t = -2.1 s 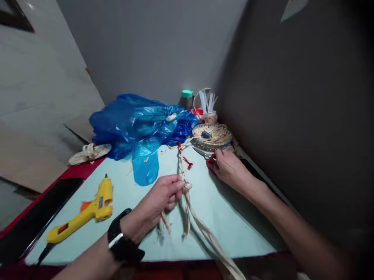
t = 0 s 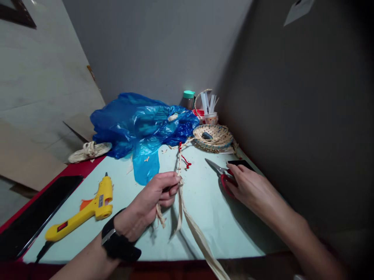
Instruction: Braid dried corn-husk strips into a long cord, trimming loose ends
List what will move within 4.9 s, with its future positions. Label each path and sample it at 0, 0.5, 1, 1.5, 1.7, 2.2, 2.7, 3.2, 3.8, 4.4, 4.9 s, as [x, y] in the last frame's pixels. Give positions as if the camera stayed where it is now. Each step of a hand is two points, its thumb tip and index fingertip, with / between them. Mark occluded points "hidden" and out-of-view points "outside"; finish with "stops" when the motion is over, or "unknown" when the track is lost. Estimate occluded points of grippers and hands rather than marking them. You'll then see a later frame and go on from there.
braided corn-husk cord: [181, 184] [174, 177] [180, 180] [182, 181] [183, 182] [186, 185] [184, 185] [185, 188] [187, 193] [188, 188] [187, 190]
left hand: [183, 180]/[174, 186] [177, 175]/[171, 178] [183, 178]/[175, 183] [187, 181]/[183, 189] [189, 181]/[188, 190] [189, 187]/[188, 200] [191, 187]/[193, 195] [186, 190]/[186, 188] [183, 220]/[192, 207] [194, 198]/[192, 176] [189, 197]/[187, 186]
right hand: [228, 179]/[227, 175] [181, 185]/[175, 182] unknown

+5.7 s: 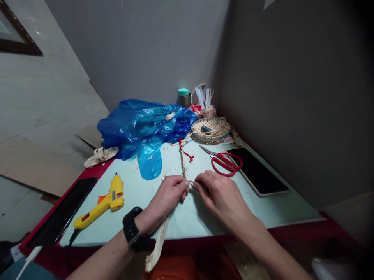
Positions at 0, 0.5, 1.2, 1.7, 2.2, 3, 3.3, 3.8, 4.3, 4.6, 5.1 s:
braided corn-husk cord: [186, 181] [183, 184] [184, 181] [185, 180] [186, 179] [186, 184] [184, 186] [181, 185] [182, 188] [183, 186] [185, 185]
left hand: [190, 182]/[187, 194] [189, 184]/[183, 192] [183, 182]/[182, 195] [188, 196]/[189, 193] [187, 180]/[190, 181] [188, 192]/[187, 196] [187, 190]/[184, 196] [186, 189]/[187, 189] [175, 189]/[179, 196] [185, 204]/[191, 205] [182, 189]/[181, 190]
right hand: [197, 184]/[196, 189] [189, 199]/[186, 197] [186, 181]/[190, 194] [187, 182]/[194, 195] [187, 181]/[191, 192] [198, 194]/[196, 198] [194, 206]/[184, 203] [185, 183]/[182, 190] [185, 187]/[187, 198] [185, 189]/[191, 200] [186, 190]/[185, 201]

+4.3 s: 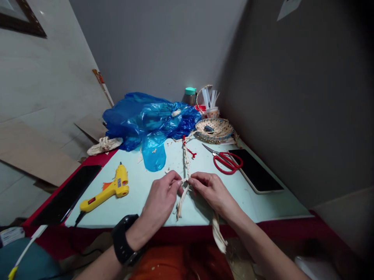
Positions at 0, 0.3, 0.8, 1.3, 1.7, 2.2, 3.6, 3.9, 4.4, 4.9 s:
braided corn-husk cord: [187, 180] [188, 178] [191, 177] [191, 180] [188, 178] [185, 170] [189, 175] [188, 170] stops
left hand: [181, 180]/[184, 187] [190, 194]/[195, 196] [188, 181]/[187, 181] [193, 186]/[190, 181] [192, 180]/[190, 181] [191, 187]/[190, 186] [193, 175]/[191, 181] [192, 171]/[191, 180] [192, 168]/[194, 176] unknown
right hand: [189, 180]/[191, 190] [190, 181]/[195, 191] [192, 181]/[191, 191] [192, 184]/[186, 174] [202, 187]/[193, 189] [188, 179]/[188, 180] [190, 184]/[192, 183] [196, 168]/[190, 164] [188, 164]/[181, 163] [187, 165]/[186, 171]

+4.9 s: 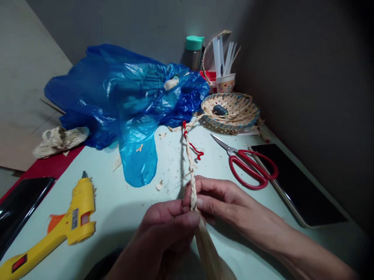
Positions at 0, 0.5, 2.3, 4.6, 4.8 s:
braided corn-husk cord: [193, 202] [198, 202] [186, 194] [181, 202] [177, 202]
right hand: [193, 199]/[191, 210] [208, 200]/[205, 208] unknown

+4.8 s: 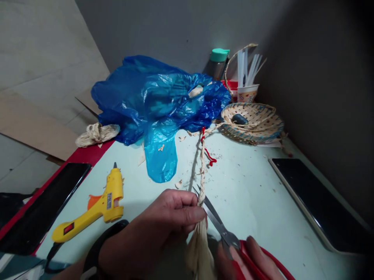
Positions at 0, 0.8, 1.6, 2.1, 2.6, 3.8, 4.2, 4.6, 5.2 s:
red-handled scissors: hidden [276, 208] [270, 187] stops
braided corn-husk cord: [202, 199] [203, 205] [209, 216] [212, 214] [212, 213] [214, 220] [213, 212] [213, 205] [218, 210]
left hand: [211, 209]/[200, 223] [212, 212]/[206, 225] [217, 225]/[225, 233] [214, 219]/[216, 230] [215, 230]/[211, 227] [220, 219]/[211, 220] [220, 218]/[209, 215] [215, 211]/[208, 214] [203, 170]/[200, 174]

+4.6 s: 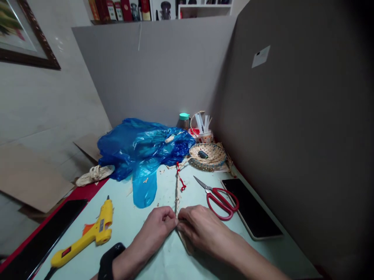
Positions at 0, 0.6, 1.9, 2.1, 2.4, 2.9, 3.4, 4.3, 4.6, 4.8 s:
braided corn-husk cord: [176, 215] [177, 215] [180, 203] [178, 204] [176, 201] [180, 205] [182, 209] [184, 210] [181, 209] [178, 206]
red twist tie: [182, 182] [182, 182] [179, 163] [180, 165] [182, 167] [182, 169] [186, 167] [183, 163] [186, 165] [186, 168]
left hand: [178, 220]/[175, 225] [167, 189]/[168, 194] [180, 165]/[179, 169] [181, 166]/[180, 167] [184, 166]/[183, 166] [182, 172]/[182, 169] [183, 170]/[179, 169] [183, 173]/[181, 172] [183, 171]/[184, 168] [181, 169]/[181, 167]
right hand: [183, 224]/[186, 230] [190, 194]/[193, 200] [185, 162]/[180, 159] [183, 167]/[177, 165] [185, 167]/[180, 167] [183, 169]/[182, 172] [192, 162]/[190, 170] [181, 161]/[181, 168] [187, 166]/[187, 174] [192, 171]/[193, 177]

